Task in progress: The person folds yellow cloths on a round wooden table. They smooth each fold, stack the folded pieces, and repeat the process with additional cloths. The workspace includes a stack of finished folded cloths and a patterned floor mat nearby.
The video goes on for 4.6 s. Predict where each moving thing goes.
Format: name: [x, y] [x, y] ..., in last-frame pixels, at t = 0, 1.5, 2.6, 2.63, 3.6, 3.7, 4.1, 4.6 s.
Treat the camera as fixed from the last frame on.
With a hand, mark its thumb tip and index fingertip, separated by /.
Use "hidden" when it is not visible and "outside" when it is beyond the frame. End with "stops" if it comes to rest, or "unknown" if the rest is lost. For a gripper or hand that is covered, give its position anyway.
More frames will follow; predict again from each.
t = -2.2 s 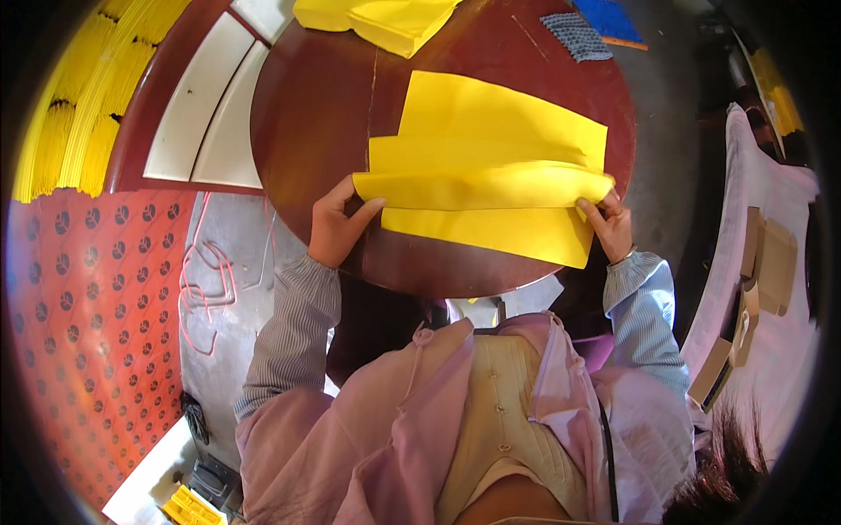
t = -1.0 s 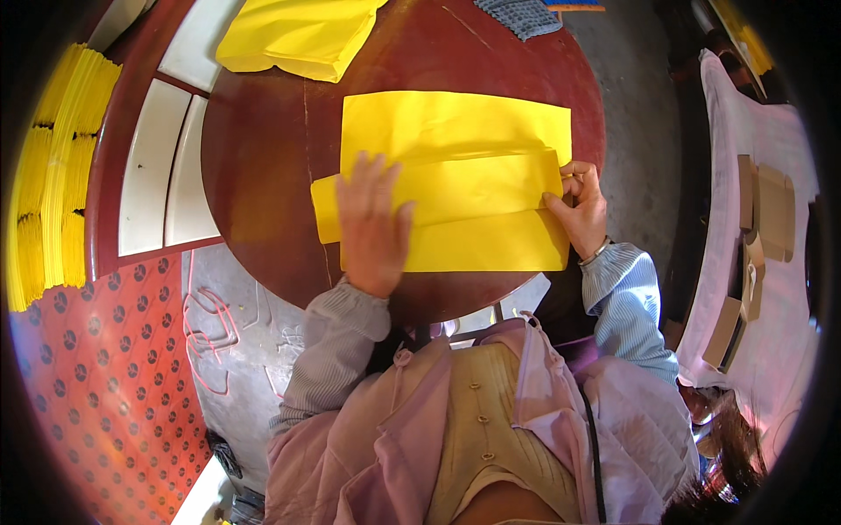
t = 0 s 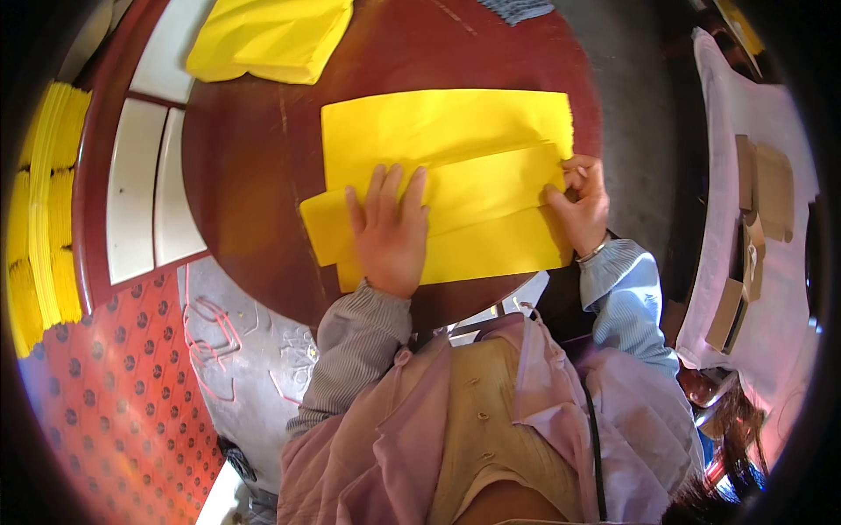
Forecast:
narrow folded yellow cloth: [438, 199] [419, 179] [418, 190] [418, 189] [429, 180] stops
left hand: [419, 212]/[421, 173] [334, 197]/[300, 163] [335, 198]/[323, 190] [335, 198]/[323, 190] [418, 192]/[403, 147] [419, 191]/[403, 147] [409, 183]/[369, 132] [406, 198]/[400, 167]
right hand: [547, 191]/[566, 168] [460, 174]/[459, 129] [462, 185]/[458, 140] [463, 185]/[459, 141] [433, 201]/[426, 153] [426, 198]/[418, 151] [485, 165]/[497, 115] [462, 187]/[453, 167]

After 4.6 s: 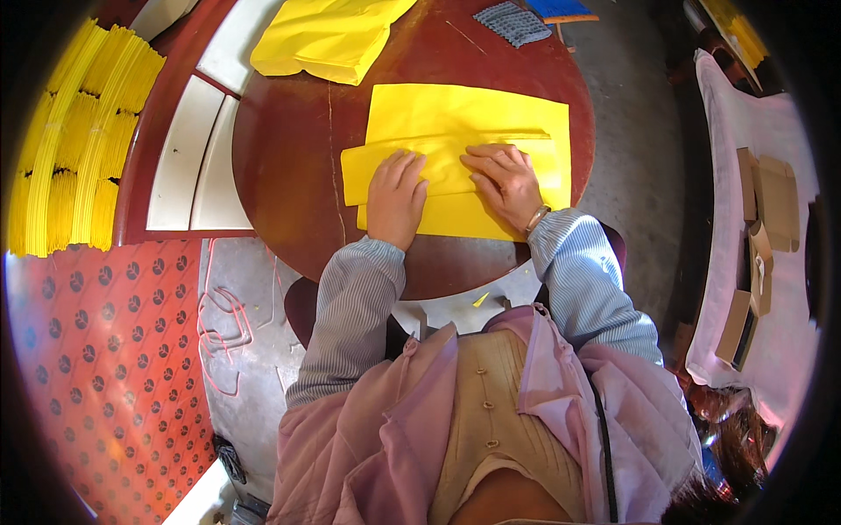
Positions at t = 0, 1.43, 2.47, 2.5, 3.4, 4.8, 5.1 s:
narrow folded yellow cloth: [448, 167] [450, 173] [453, 176] [453, 175] [455, 172] [451, 181] [448, 185]
left hand: [426, 185]/[423, 158] [415, 186]/[401, 194] [393, 204]/[386, 202] [394, 201]/[387, 199] [402, 197]/[396, 189] [393, 217]/[399, 208] [384, 234]/[390, 224]
right hand: [474, 177]/[467, 159] [495, 194]/[497, 186] [504, 199]/[504, 191] [504, 199]/[504, 192] [524, 195]/[529, 191] [466, 210]/[461, 195] [445, 221]/[434, 207]

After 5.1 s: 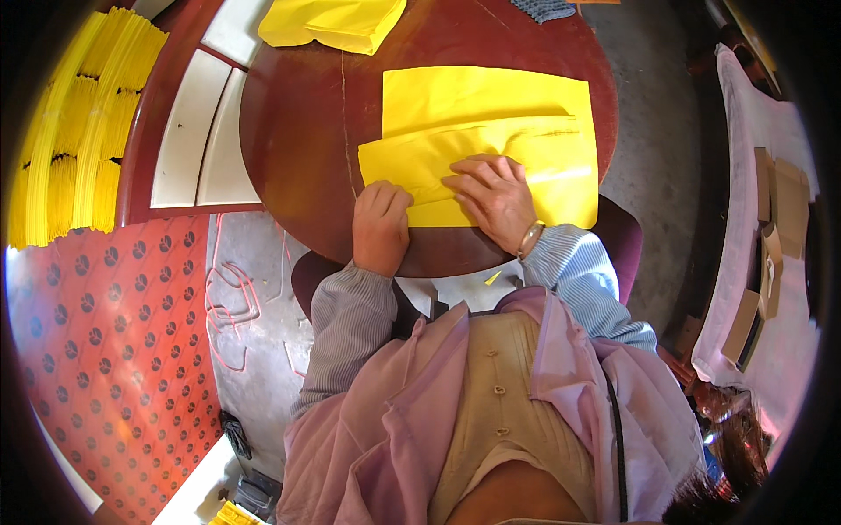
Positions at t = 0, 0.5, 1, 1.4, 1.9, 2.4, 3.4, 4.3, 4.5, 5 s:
narrow folded yellow cloth: [467, 159] [469, 161] [471, 164] [483, 143] stops
left hand: [398, 208]/[405, 198] [399, 202]/[398, 186] [444, 226]/[440, 199] [442, 183]/[434, 164] [413, 170]/[406, 166] [412, 168]/[409, 157] [421, 185]/[445, 166] [432, 146]/[414, 145] [431, 146]/[414, 132] [451, 140]/[435, 107]
right hand: [462, 197]/[451, 181] [465, 197]/[454, 178] [537, 188]/[532, 169] [558, 178]/[561, 165] [555, 191]/[558, 179] [577, 174]/[578, 170] [500, 179]/[496, 163] [560, 160]/[565, 157] stops

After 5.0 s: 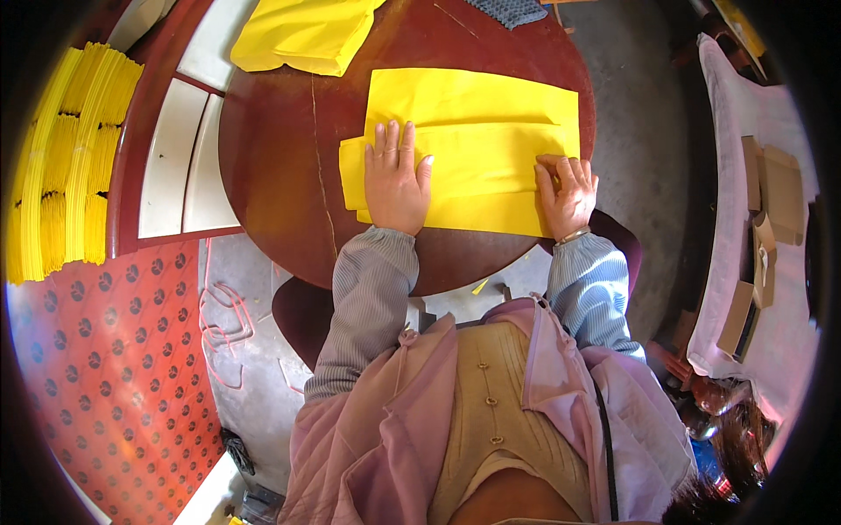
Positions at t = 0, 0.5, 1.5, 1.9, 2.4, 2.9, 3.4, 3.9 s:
narrow folded yellow cloth: [456, 161] [452, 160] [460, 156] [459, 158] [341, 176] [290, 180] [308, 176] [292, 181]
left hand: [424, 157]/[407, 125] [424, 155]/[408, 123] [428, 156]/[384, 124] [419, 152]/[374, 124] [287, 248]/[277, 234] [265, 203]/[251, 183] [284, 127]/[256, 108] [287, 175]/[249, 154]
right hand: [541, 168]/[544, 161] [439, 167]/[447, 125] [538, 126]/[532, 115] [539, 116]/[543, 108] [426, 159]/[427, 157] [374, 228]/[364, 194] unknown

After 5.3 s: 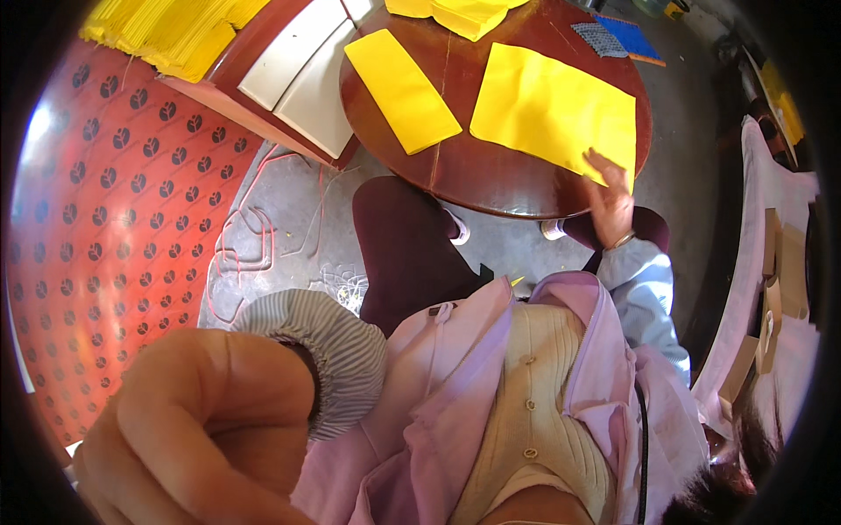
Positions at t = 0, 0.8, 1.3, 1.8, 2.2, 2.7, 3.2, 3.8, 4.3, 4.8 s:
left hand: outside [556, 183]/[560, 141] [541, 163]/[550, 128] [535, 141]/[550, 123] [562, 158]/[580, 152] [552, 152]/[573, 148] [552, 169]/[574, 163] [520, 126]/[540, 125] [525, 109]/[539, 112] [531, 100]/[544, 109]
right hand: [587, 177]/[588, 158] [604, 53]/[606, 44] [622, 79]/[626, 67] [612, 213]/[605, 184] [605, 195]/[604, 185] [605, 200]/[600, 191] [592, 59]/[597, 45] [615, 210]/[597, 184] [618, 179]/[617, 181] [622, 176]/[620, 179]

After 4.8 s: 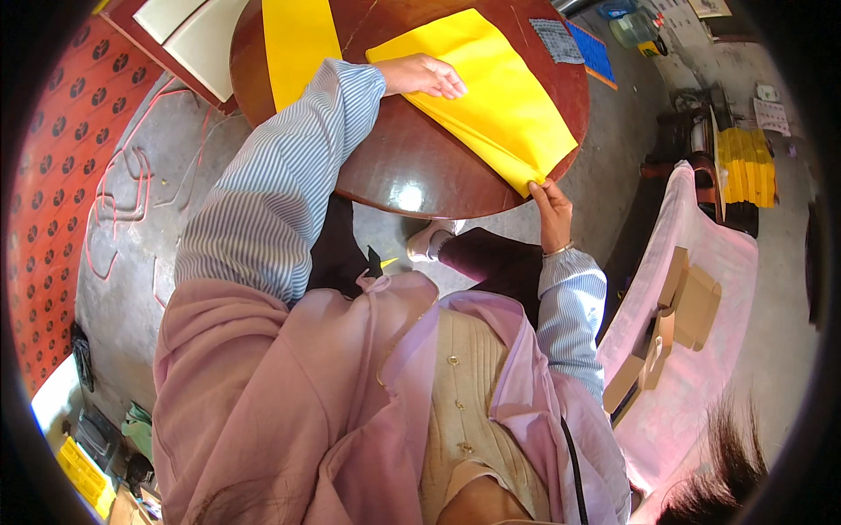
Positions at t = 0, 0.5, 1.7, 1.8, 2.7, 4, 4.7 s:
left hand: [451, 78]/[463, 91] [441, 83]/[456, 89] [424, 87]/[443, 93] [424, 87]/[444, 93] [464, 167]/[484, 163] [473, 173]/[475, 159] [467, 178]/[465, 170]
right hand: [531, 184]/[527, 186] [527, 185]/[523, 186] [507, 217]/[509, 190] [510, 216]/[512, 192] [500, 201]/[504, 195] [527, 177]/[523, 171] [544, 48]/[557, 38]

